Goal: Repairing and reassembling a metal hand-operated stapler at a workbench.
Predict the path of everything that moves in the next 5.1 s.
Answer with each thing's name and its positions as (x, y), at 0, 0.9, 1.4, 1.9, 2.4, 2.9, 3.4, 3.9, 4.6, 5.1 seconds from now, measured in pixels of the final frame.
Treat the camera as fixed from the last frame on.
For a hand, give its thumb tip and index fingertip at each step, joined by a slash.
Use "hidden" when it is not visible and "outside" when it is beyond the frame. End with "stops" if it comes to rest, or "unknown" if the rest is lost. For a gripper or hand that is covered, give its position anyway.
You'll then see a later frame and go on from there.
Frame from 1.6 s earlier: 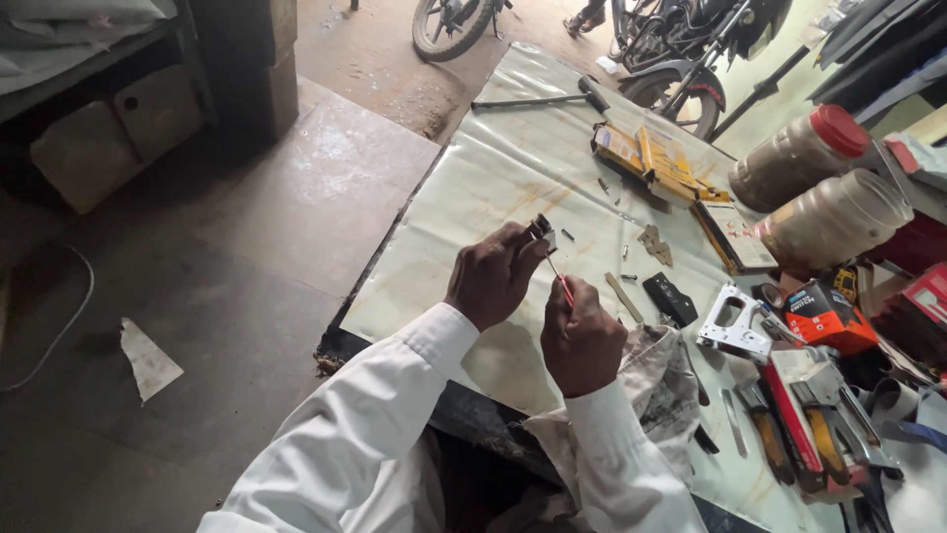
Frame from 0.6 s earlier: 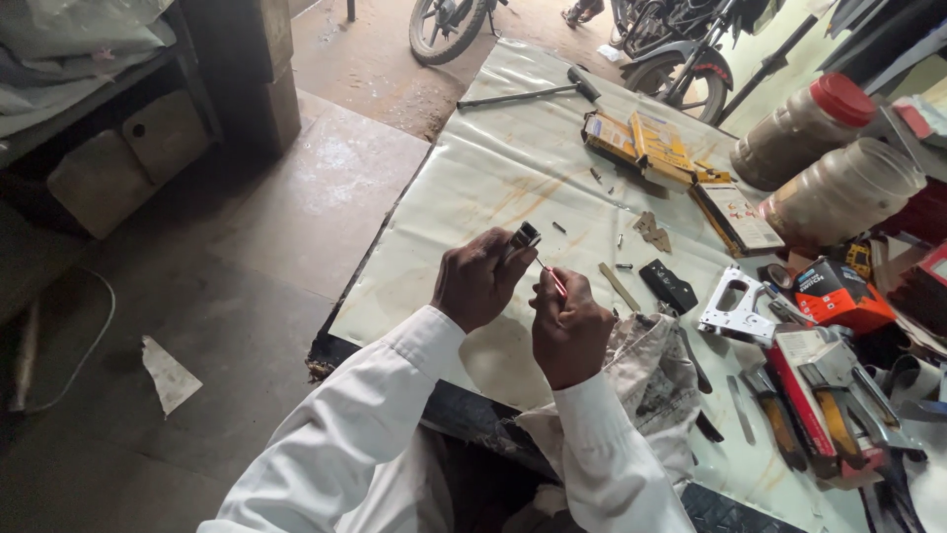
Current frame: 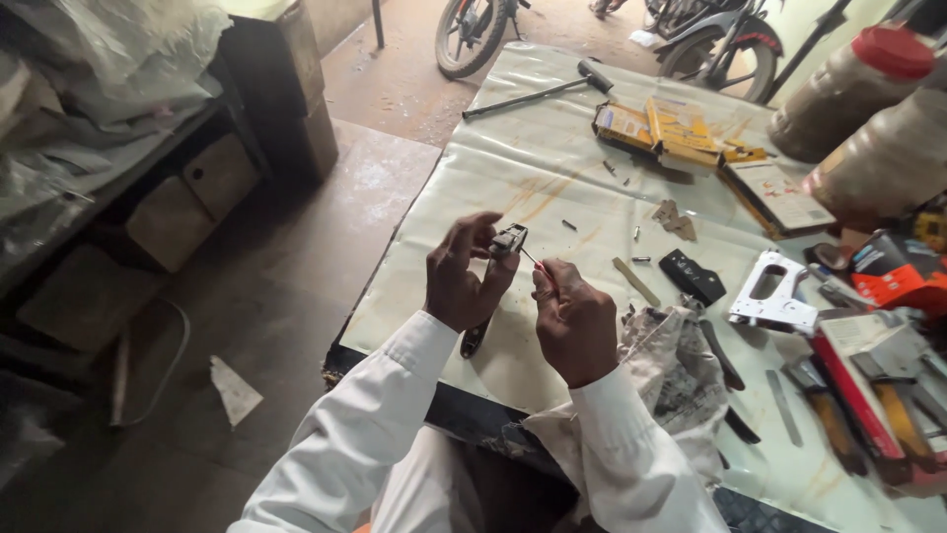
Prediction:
metal staple gun with black lever: (500, 252) (524, 237) (521, 239) (509, 257) (487, 300) (522, 275) (528, 266) (514, 266) (462, 280) (472, 297)
small red-handled screwdriver: (540, 268) (549, 272) (552, 274) (549, 281) (608, 324) (604, 342) (589, 345) (616, 313) (565, 311) (565, 311)
left hand: (514, 253)/(496, 220) (534, 240)/(525, 214) (537, 246)/(525, 217) (497, 246)/(492, 233) (394, 270)/(416, 275) (476, 169)/(479, 187) (470, 161)/(482, 171) (446, 158)/(464, 168) (359, 195)/(380, 201) (376, 197)/(401, 198)
right hand: (538, 273)/(541, 264) (546, 273)/(553, 269) (547, 273)/(554, 268) (544, 281)/(554, 272) (610, 327)/(620, 318) (617, 342)/(618, 334) (591, 347)/(598, 338) (616, 328)/(619, 314) (605, 278)/(609, 275) (577, 232)/(572, 227)

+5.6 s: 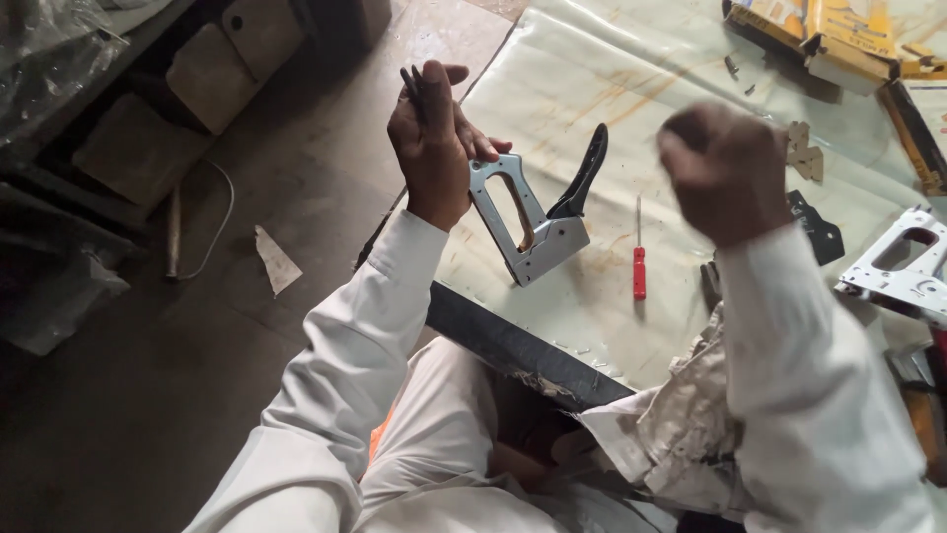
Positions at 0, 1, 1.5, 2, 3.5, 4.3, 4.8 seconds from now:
metal staple gun with black lever: (525, 222) (510, 229) (525, 204) (542, 195) (546, 187) (559, 197) (559, 196)
small red-handled screwdriver: (639, 256) (639, 256) (639, 256) (639, 256) (661, 282) (589, 276) (668, 269)
left hand: (432, 69)/(465, 75) (424, 78)/(459, 79) (510, 140)/(495, 109) (539, 201)/(532, 199) (553, 203)/(551, 191) (562, 213)/(550, 216) (561, 209)/(551, 215)
right hand: (663, 152)/(660, 149) (535, 283)/(538, 272) (545, 262)/(551, 254) (560, 274)/(554, 263) (657, 263)/(663, 250) (601, 293)/(605, 279) (662, 285)/(667, 272)

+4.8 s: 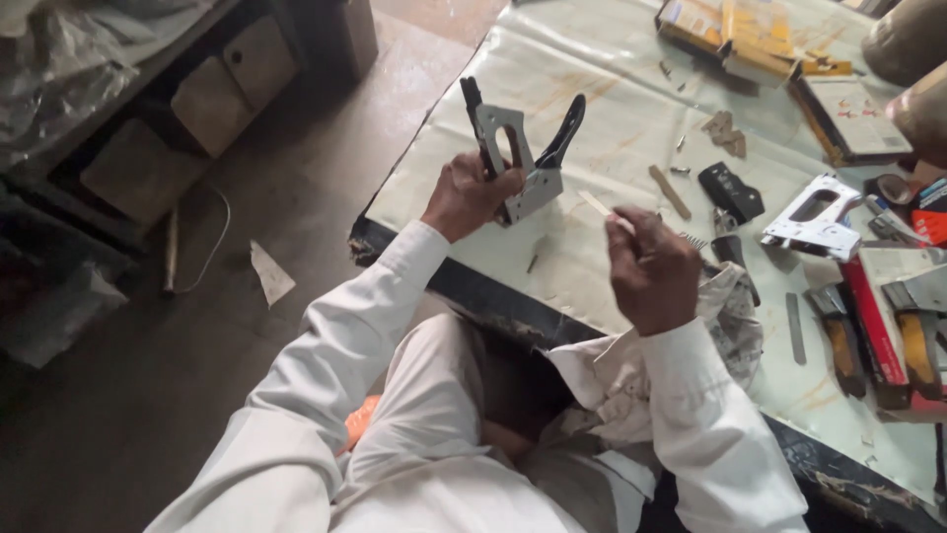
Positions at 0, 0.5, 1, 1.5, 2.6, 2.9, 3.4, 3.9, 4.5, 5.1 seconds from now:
small red-handled screwdriver: (614, 219) (629, 240) stops
small metal pin: (531, 264) (541, 260) (550, 257) (560, 255) hidden hidden hidden hidden hidden hidden
left hand: (523, 174)/(516, 184) (522, 175)/(517, 191) (517, 175)/(513, 193) (515, 178)/(509, 196) (525, 188)/(513, 196) (524, 189)/(512, 198) (529, 193)/(513, 197) (530, 195)/(516, 199) (530, 188)/(520, 195) (519, 171)/(518, 195)
right hand: (606, 225)/(611, 215) (540, 278)/(533, 268) (550, 261)/(550, 253) (548, 257)/(548, 240) (532, 229)/(529, 216) (535, 224)/(534, 212) (534, 235)/(542, 237) (545, 235)/(541, 230) (543, 231)/(543, 222) (539, 203)/(537, 187)

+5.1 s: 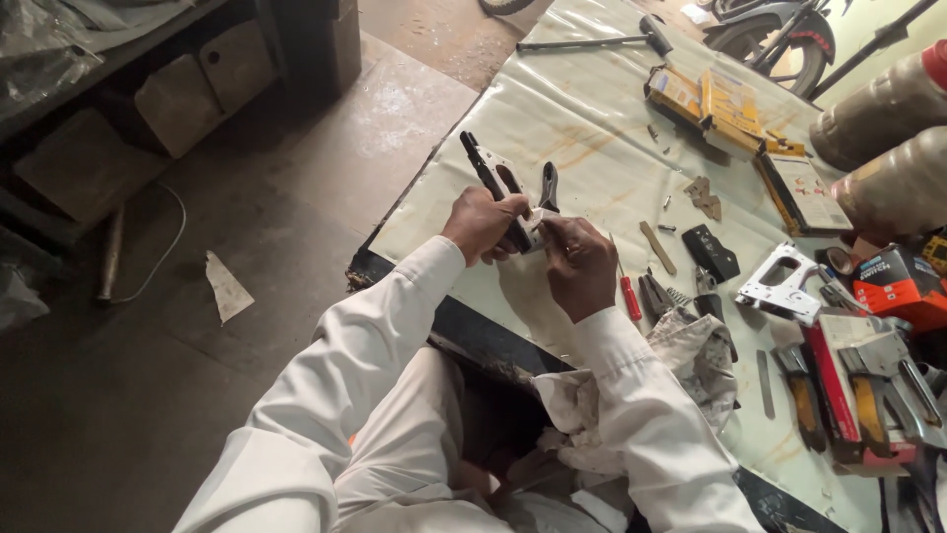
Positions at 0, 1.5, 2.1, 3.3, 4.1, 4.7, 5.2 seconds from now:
metal staple gun with black lever: (515, 200) (547, 220) (552, 220) (570, 226) (562, 227) (511, 212) (512, 218)
small red-handled screwdriver: (626, 284) hidden hidden hidden hidden (625, 252) (634, 204)
left hand: (525, 198)/(521, 221) (545, 196)/(548, 177) (549, 207)/(549, 182) (564, 220)/(576, 192) (569, 218)/(578, 202) (527, 199)/(532, 198) (529, 210)/(535, 203)
right hand: (545, 231)/(545, 215) (585, 227)/(573, 222) (576, 231)/(569, 216) (582, 237)/(577, 220) (574, 242)/(572, 222) (615, 276)/(627, 280) (622, 235)/(627, 223)

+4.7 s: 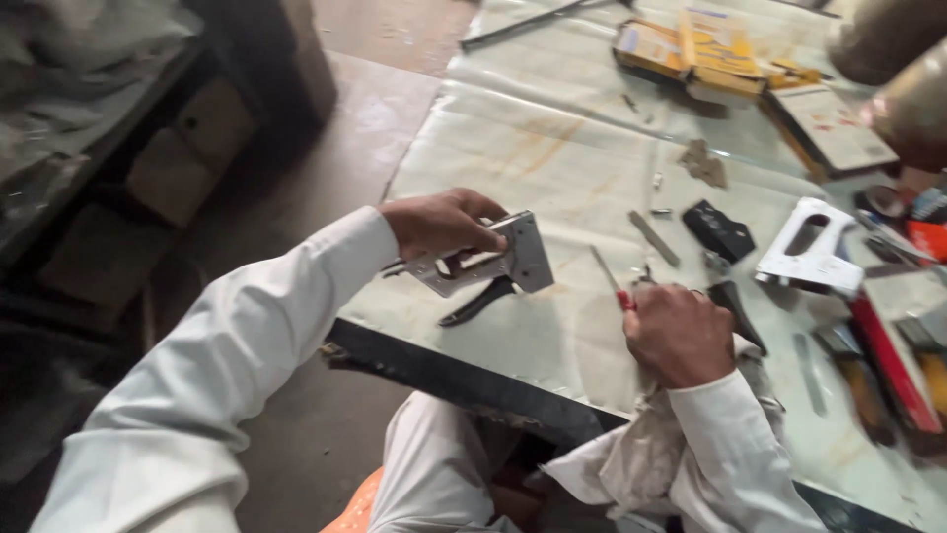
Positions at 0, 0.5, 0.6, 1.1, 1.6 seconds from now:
small red-handled screwdriver: (621, 295) (593, 268) (585, 273) (579, 271) (549, 291)
left hand: (501, 246)/(511, 236) (502, 261)/(513, 244) (504, 263)/(516, 245) (504, 265)/(520, 248) (503, 258)/(511, 247)
right hand: (624, 310)/(640, 309) (611, 279)/(616, 263) (598, 284)/(606, 267) (586, 282)/(596, 268) (550, 315)/(563, 291)

